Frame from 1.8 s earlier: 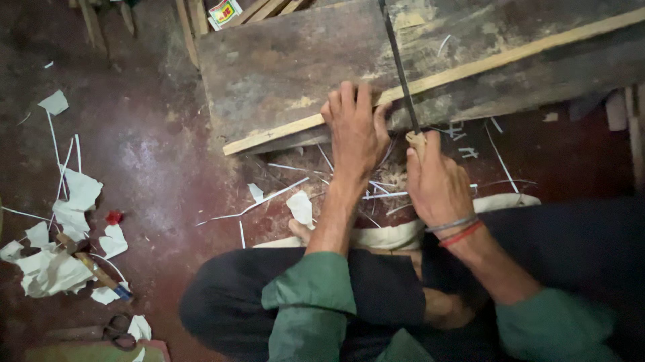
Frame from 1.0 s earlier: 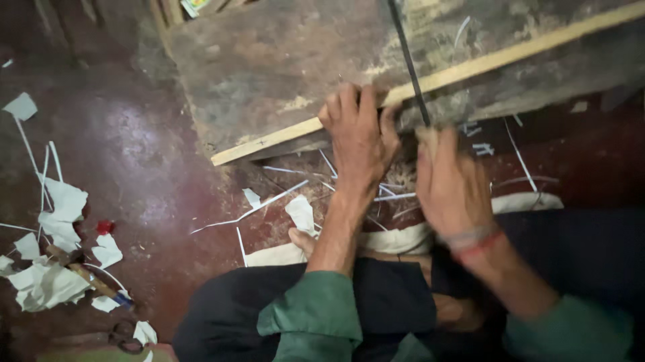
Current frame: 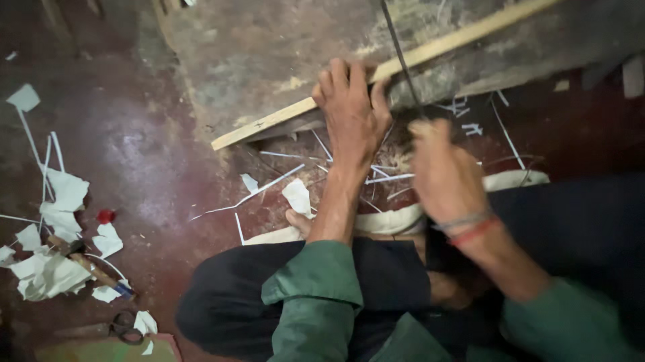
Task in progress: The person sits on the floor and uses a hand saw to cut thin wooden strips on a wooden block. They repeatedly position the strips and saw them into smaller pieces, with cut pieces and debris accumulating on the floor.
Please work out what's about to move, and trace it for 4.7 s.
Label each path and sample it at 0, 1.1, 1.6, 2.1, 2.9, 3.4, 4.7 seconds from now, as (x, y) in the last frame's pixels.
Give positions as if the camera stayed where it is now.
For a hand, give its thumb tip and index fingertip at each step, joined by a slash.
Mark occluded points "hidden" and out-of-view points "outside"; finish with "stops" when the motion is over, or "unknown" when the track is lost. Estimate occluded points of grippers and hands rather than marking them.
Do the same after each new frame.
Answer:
hand saw with wooden handle: (408, 78) (411, 88) (414, 74) (417, 73) (421, 80) (417, 77) (411, 53)
long thin wooden strip: (433, 48) (460, 53) (466, 33) (476, 34) (474, 28) (475, 37) (476, 36)
left hand: (384, 86)/(372, 71) (388, 87)/(374, 74) (393, 86)/(381, 70) (395, 83)/(380, 68) (396, 84)/(381, 73) (395, 90)/(382, 74) (401, 87)/(386, 72)
right hand: (422, 152)/(426, 139) (415, 131)/(428, 131) (425, 151)/(426, 140) (429, 142)/(431, 128) (431, 150)/(443, 148) (422, 141)/(427, 126) (425, 134)/(432, 123)

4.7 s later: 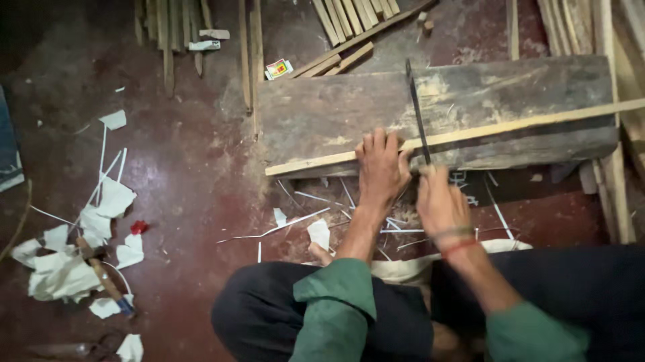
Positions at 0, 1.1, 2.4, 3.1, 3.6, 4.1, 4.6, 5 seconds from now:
hand saw with wooden handle: (421, 133) (427, 162) (423, 142) (419, 168) (417, 163) (423, 166) (425, 175) (429, 178)
long thin wooden strip: (464, 134) (472, 136) (470, 128) (474, 147) stops
short wooden stick: (319, 67) (319, 67) (319, 67) (319, 67) (324, 71) (300, 89) stops
wide dark wooden block: (439, 118) (439, 118) (439, 118) (439, 118) (439, 118) (451, 138) stops
left hand: (410, 155)/(401, 142) (410, 150)/(402, 137) (410, 152)/(401, 141) (344, 73)/(339, 67) (324, 64)/(322, 60) (333, 111)/(316, 110) (319, 105)/(306, 103) (306, 90)/(302, 78)
right hand: (425, 192)/(431, 185) (427, 199)/(434, 190) (427, 197)/(437, 192) (421, 214)/(429, 205) (420, 209)/(426, 204) (425, 214)/(432, 210) (428, 222)/(436, 219) (428, 225)/(435, 215)

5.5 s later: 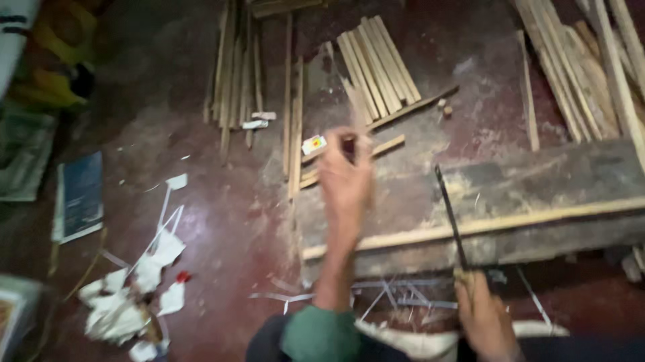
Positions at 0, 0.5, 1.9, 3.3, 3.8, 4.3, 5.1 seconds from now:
hand saw with wooden handle: (457, 236) (451, 220) (473, 206) (452, 211) stops
long thin wooden strip: (494, 223) (494, 223) (522, 197) (513, 192) (513, 192) (516, 193) (509, 196)
short wooden stick: (361, 136) (428, 244) (450, 243) (434, 224) (441, 231) stops
left hand: (363, 143)/(352, 139) (428, 237)/(409, 222) (420, 215)/(417, 200) (438, 253)/(442, 263) (434, 246)/(424, 240) (425, 213)/(421, 199) (427, 220)/(419, 205)
right hand: (456, 284)/(461, 269) (444, 266)/(458, 260) (453, 269)/(481, 254) (457, 261)/(465, 254) (459, 260)/(464, 255) (446, 279)/(463, 259) (453, 271)/(468, 268)

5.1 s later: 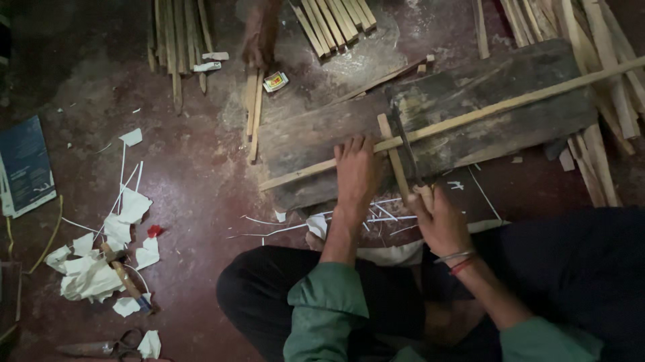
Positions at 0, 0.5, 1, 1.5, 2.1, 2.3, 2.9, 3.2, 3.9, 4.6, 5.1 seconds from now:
hand saw with wooden handle: (407, 148) (406, 149) (408, 150) (409, 149) (409, 147) (410, 146) (411, 151) (403, 133) (409, 147) (411, 144) (408, 127)
long thin wooden strip: (456, 121) (456, 122) (460, 123) (458, 123) (458, 123) (459, 121) (459, 129) (459, 127) (457, 119) (458, 134) (456, 131)
left hand: (384, 156)/(376, 142) (389, 159)/(378, 144) (381, 158)/(381, 146) (385, 157)/(381, 149) (384, 158)/(380, 148) (382, 159)/(381, 148) (379, 164)/(383, 144) (382, 163)/(386, 143) (380, 160)/(383, 143) (383, 164)/(389, 147) (387, 168)/(393, 149)
right hand: (411, 198)/(426, 195) (416, 197)/(426, 195) (412, 209)/(429, 193) (418, 196)/(427, 195) (421, 200)/(430, 192) (422, 201)/(431, 195) (420, 201)/(428, 192) (415, 186)/(422, 181) (424, 196)/(429, 186) (420, 189)/(426, 183) (417, 184)/(425, 181)

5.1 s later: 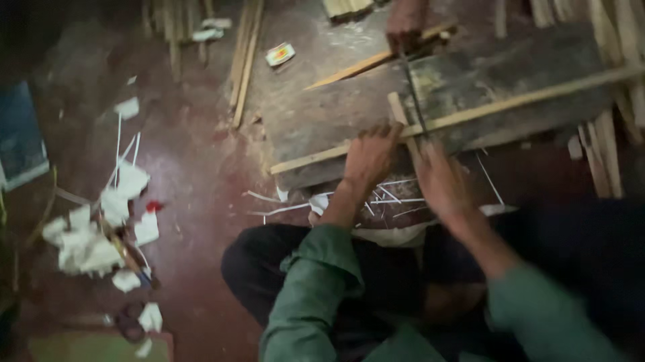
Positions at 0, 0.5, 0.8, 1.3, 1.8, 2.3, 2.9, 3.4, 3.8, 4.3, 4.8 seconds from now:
hand saw with wooden handle: (417, 109) (425, 141) (421, 135) (413, 110) (423, 145) (418, 130) stops
left hand: (392, 151)/(399, 131) (391, 142)/(396, 127) (392, 146)/(397, 129) (389, 147)/(395, 133) (390, 145)/(395, 126) (387, 148)/(392, 127) (387, 145)/(391, 132) (389, 144)/(393, 132) (391, 143)/(389, 129) (402, 133)/(387, 128) (400, 131)/(378, 140)
right hand: (423, 169)/(431, 166) (430, 180)/(436, 163) (427, 179)/(432, 166) (426, 168)/(432, 167) (430, 183)/(435, 174) (428, 180)/(434, 174) (418, 193)/(437, 166) (410, 182)/(432, 167) (434, 168)/(428, 162) (436, 171)/(431, 164) (439, 171)/(438, 174)

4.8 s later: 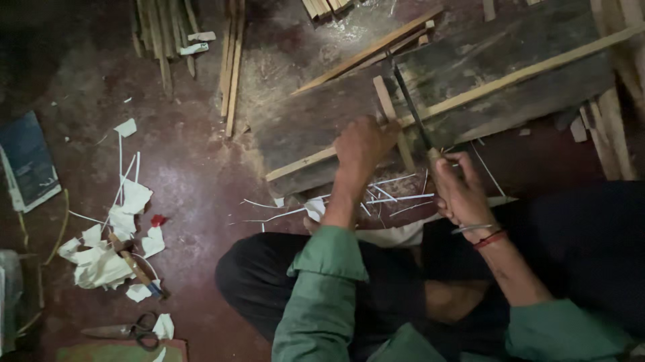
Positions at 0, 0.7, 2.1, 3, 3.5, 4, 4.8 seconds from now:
hand saw with wooden handle: (416, 117) (417, 133) (417, 138) (416, 140) (405, 93) (420, 135) (410, 97)
right hand: (440, 163)/(440, 166) (440, 177)/(441, 172) (436, 162)/(440, 156) (439, 162)/(443, 157) (433, 155)/(445, 146) (436, 160)/(437, 156) (433, 156)/(441, 148)

